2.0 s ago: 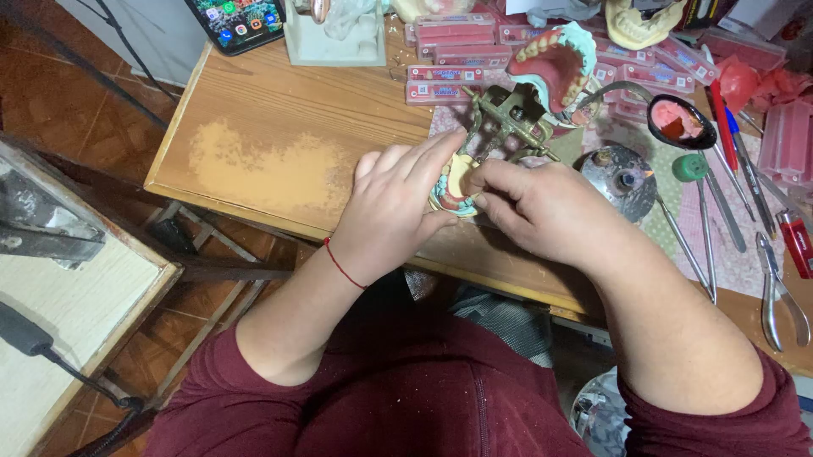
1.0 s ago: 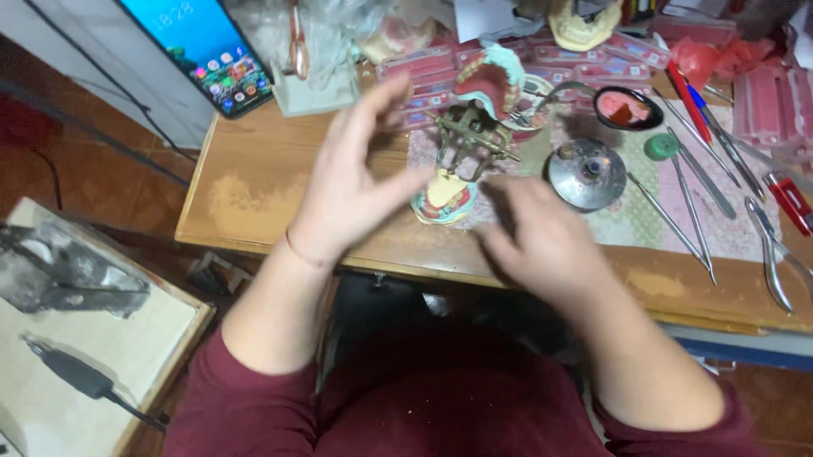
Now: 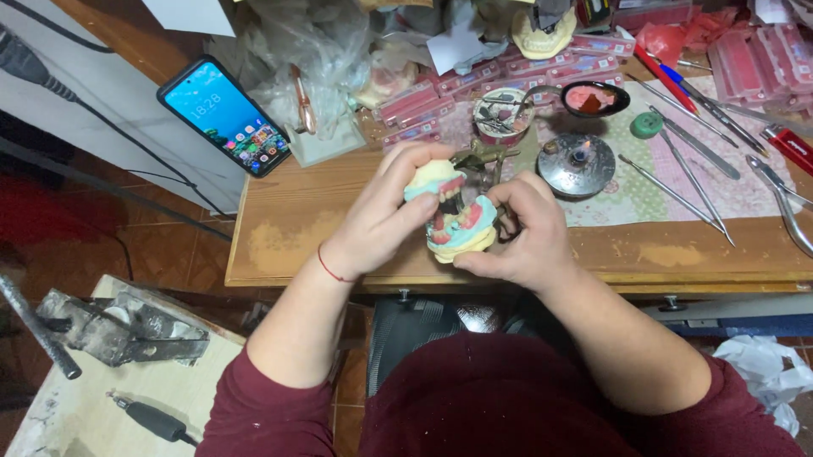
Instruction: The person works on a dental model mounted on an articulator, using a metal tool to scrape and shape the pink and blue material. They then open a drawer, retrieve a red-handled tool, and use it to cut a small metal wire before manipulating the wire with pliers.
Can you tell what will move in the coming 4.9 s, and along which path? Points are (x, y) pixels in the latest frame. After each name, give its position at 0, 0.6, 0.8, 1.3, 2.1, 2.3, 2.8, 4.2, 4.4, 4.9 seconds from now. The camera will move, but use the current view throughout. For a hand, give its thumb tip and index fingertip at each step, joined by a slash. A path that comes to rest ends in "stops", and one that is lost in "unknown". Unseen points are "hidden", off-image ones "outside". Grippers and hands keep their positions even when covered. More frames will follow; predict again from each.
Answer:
dental model on metal articulator: (452, 207) (459, 209) (456, 211) (430, 210) (354, 213) (341, 214) (346, 187) (394, 188) (404, 188) (407, 192)
metal wax spatula: (671, 194) (671, 194) (671, 194) (671, 194) (671, 194) (671, 194) (688, 191) hidden (683, 91) (500, 191)
left hand: (433, 201)/(445, 153) (464, 262)/(443, 169) (467, 251)/(441, 174) (435, 267)/(397, 178) unknown
right hand: (456, 260)/(491, 208) (460, 263)/(490, 206) (461, 269)/(486, 207) (467, 243)/(477, 193) (497, 310)/(505, 236) (724, 318)/(785, 286) (712, 223)/(719, 217) (529, 234)/(537, 222) (632, 122)/(658, 116) (506, 232)/(491, 206)

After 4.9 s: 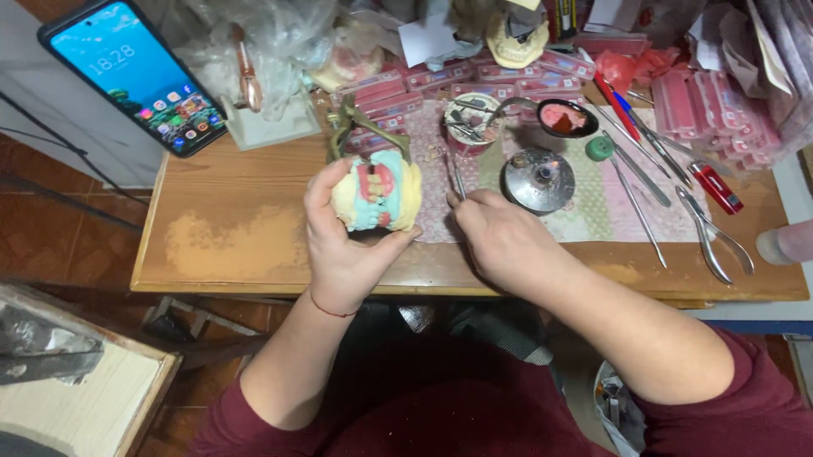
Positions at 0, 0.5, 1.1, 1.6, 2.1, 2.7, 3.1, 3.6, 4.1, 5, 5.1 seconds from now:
dental model on metal articulator: (375, 183) (372, 183) (383, 187) (377, 184) (453, 177) (458, 181) (460, 180) (457, 179) (460, 182) (456, 189) (455, 189)
metal wax spatula: (459, 185) (535, 273) (629, 85) (674, 122) (626, 182) (617, 186) (652, 163) (647, 146) (625, 178) (564, 211) (568, 214)
left hand: (417, 227)/(340, 165) (418, 230)/(341, 165) (425, 235)/(350, 170) (421, 230)/(346, 168) (468, 227)/(422, 154) (468, 234)/(436, 163) (473, 229)/(441, 158) (474, 231)/(436, 158) (477, 235)/(438, 160) (474, 243)/(435, 164) (475, 243)/(435, 164)
right hand: (471, 232)/(458, 204) (526, 311)/(516, 293) (614, 84)/(642, 103) (674, 109)/(659, 86) (651, 162)/(627, 170) (652, 167)/(627, 172) (683, 139)/(657, 146) (689, 124)/(660, 130) (668, 156)/(642, 161) (591, 189)/(565, 198) (589, 193)/(565, 201)

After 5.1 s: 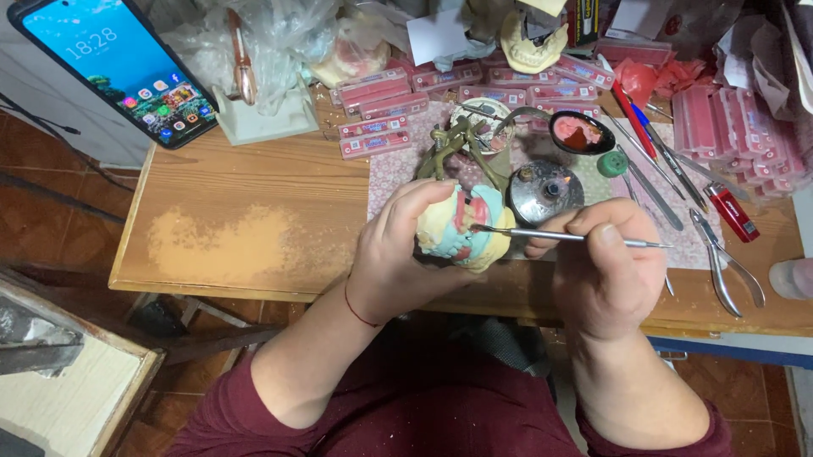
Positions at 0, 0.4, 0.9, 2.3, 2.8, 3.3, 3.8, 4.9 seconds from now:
metal wax spatula: (569, 236) (574, 234) (576, 234) (579, 254) (561, 260) (573, 253) (581, 249) (649, 197)
right hand: (606, 231)/(578, 234) (608, 230)/(580, 231) (616, 232)/(581, 237) (601, 258)/(574, 248) (580, 270)/(563, 254) (593, 252)/(575, 250) (599, 244)/(581, 248) (685, 188)/(636, 191)

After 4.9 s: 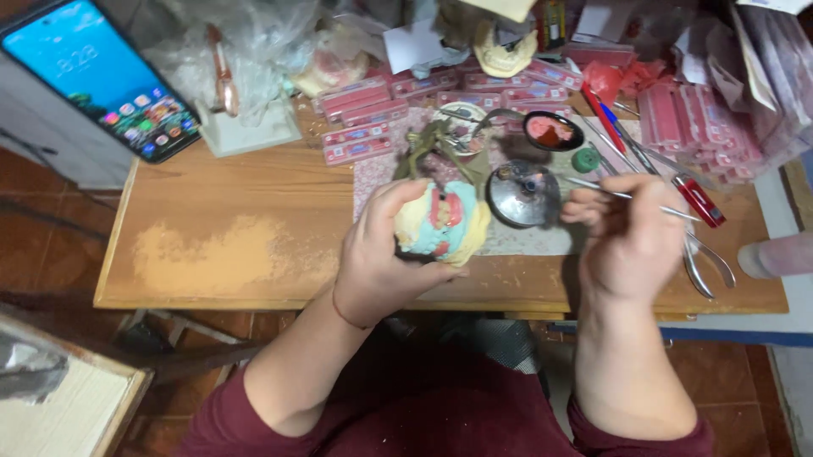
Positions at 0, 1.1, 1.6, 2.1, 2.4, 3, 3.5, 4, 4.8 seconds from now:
metal wax spatula: (625, 196) (634, 153) (632, 185) (540, 231) (541, 227) (550, 241) (630, 155) (618, 174) (554, 228)
right hand: (658, 186)/(613, 191) (673, 142)/(633, 146) (668, 171)/(625, 181) (576, 220)/(548, 227) (576, 218)/(548, 224) (566, 238)/(543, 239) (669, 140)/(634, 145) (663, 159)/(623, 170) (579, 228)/(552, 227)

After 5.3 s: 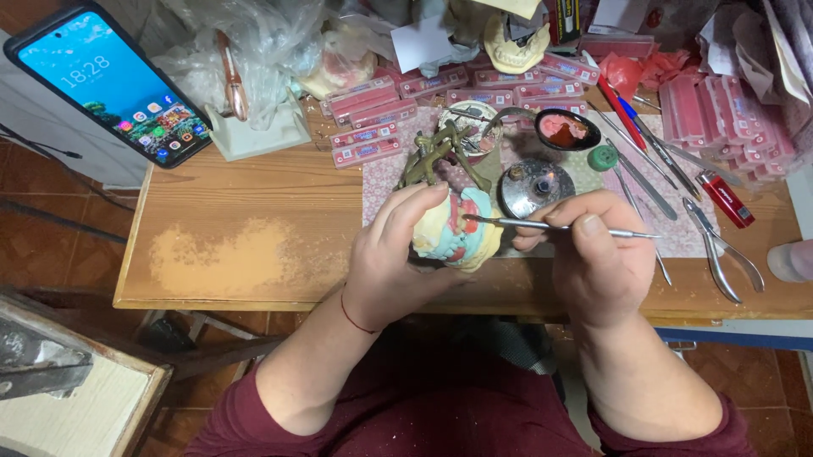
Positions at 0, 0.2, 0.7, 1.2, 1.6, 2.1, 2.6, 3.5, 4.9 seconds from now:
metal wax spatula: (561, 227) (563, 228) (563, 227) (575, 221) (578, 242) (582, 239) (575, 253) (514, 284) (570, 226)
right hand: (591, 225)/(562, 225) (593, 224)/(562, 225) (593, 222)/(563, 224) (606, 216)/(572, 220) (622, 237)/(580, 240) (611, 243)/(572, 236) (602, 270)/(563, 246) (483, 315)/(501, 279) (613, 224)/(577, 225)

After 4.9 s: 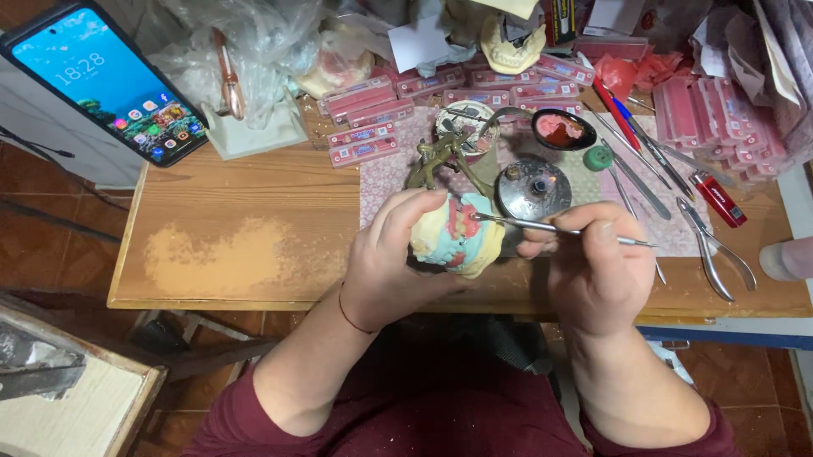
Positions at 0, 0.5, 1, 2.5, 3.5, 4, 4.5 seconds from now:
metal wax spatula: (561, 230) (562, 235) (558, 229) (555, 244) (545, 262) (613, 204) (620, 203)
right hand: (604, 228)/(569, 229) (596, 235)/(563, 235) (593, 229)/(560, 228) (576, 249)/(553, 236) (551, 279)/(541, 254) (633, 197)/(608, 198) (646, 192)/(619, 195)

